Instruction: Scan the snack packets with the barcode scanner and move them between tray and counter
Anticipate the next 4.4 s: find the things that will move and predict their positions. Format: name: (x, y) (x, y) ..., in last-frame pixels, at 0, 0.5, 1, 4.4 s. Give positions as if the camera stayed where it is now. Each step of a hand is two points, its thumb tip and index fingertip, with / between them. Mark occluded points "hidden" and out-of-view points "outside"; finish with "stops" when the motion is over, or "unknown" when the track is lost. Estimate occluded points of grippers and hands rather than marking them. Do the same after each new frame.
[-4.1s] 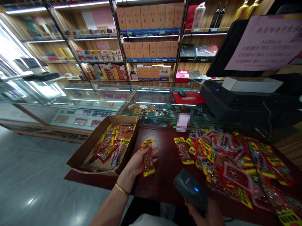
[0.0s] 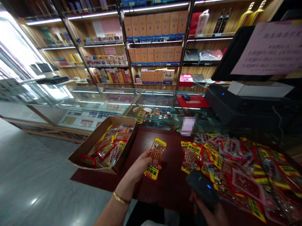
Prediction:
black handheld barcode scanner: (202, 187) (195, 191) (195, 192) hidden
yellow-edged spicy strip packet: (155, 158) (150, 156) (151, 164) (151, 157)
left hand: (154, 162)/(157, 153) (152, 156)/(154, 152) (156, 167)/(157, 157) (154, 155)/(157, 158)
right hand: (195, 194)/(192, 200) (191, 202)/(188, 205) (191, 204)/(190, 203) unknown

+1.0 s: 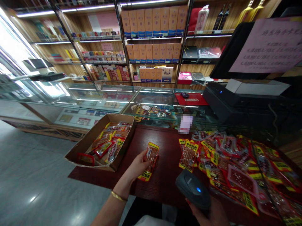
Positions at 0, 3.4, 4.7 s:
black handheld barcode scanner: (193, 188) hidden (201, 185)
yellow-edged spicy strip packet: (149, 161) (149, 154) (161, 149)
left hand: (154, 164)/(155, 154) (153, 153)/(155, 155) (164, 150)/(164, 147)

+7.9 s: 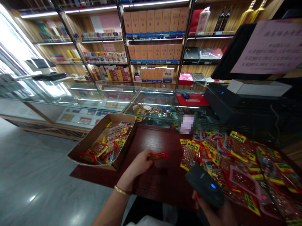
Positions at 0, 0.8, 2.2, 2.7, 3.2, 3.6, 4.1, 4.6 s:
black handheld barcode scanner: (205, 185) (184, 185) (205, 183) (204, 183) (204, 184) (203, 183) (191, 182) (185, 190)
small red snack packet: (158, 156) (152, 152) hidden hidden hidden hidden hidden hidden
small clear-wrapped snack stick: hidden hidden hidden hidden hidden (135, 128) (149, 146) (148, 150)
left hand: (153, 161)/(154, 157) (151, 147)/(152, 148) (143, 121)/(142, 116) (122, 136)/(123, 130) (117, 137)/(120, 130) (130, 132)/(131, 131) (151, 146)/(153, 147) (148, 144)/(151, 148)
right hand: (194, 194)/(194, 196) (182, 197)/(180, 193) (199, 189)/(192, 187) (195, 190)/(193, 191) (195, 191)/(193, 195) (195, 189)/(192, 190) (185, 191)/(184, 200) (182, 202)/(180, 195)

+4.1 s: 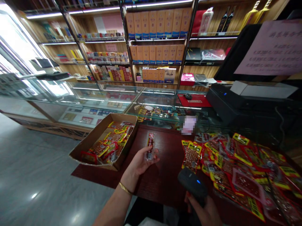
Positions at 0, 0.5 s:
black handheld barcode scanner: (193, 184) (186, 192)
right hand: (187, 193)/(185, 202) (184, 204)/(181, 197)

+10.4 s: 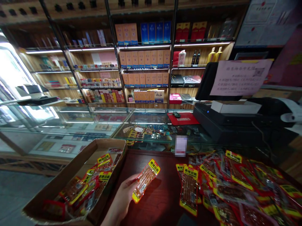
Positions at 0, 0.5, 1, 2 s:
yellow-edged spicy strip packet: (146, 180) (149, 181) (152, 179) (158, 181)
left hand: (142, 180)/(145, 175) (146, 180)/(148, 175) (149, 181)/(149, 175) (152, 185)/(153, 178)

